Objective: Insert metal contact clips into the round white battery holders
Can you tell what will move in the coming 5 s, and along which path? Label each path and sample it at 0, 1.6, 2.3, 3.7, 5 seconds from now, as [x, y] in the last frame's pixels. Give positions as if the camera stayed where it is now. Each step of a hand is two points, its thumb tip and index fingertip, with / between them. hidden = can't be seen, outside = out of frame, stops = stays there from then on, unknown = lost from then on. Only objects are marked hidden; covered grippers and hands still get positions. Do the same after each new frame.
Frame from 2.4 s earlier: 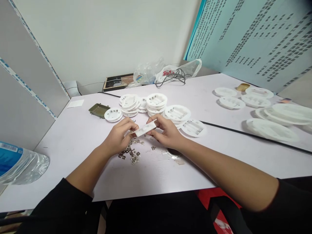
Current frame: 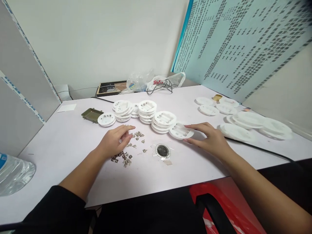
round white battery holder: [165, 118] [130, 132] [139, 127] [142, 128] [138, 130]
small metal contact clip: hidden hidden hidden [112, 134] [129, 131]
right hand: [184, 138]/[184, 127] [140, 127]/[135, 128] [143, 128]/[139, 122] [143, 125]/[140, 122] [138, 130]/[138, 126]

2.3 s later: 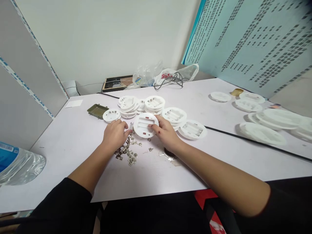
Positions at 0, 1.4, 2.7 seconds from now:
small metal contact clip: hidden [117, 130] [134, 129]
left hand: [129, 130]/[127, 131] [122, 133]/[123, 135] [136, 131]/[134, 128]

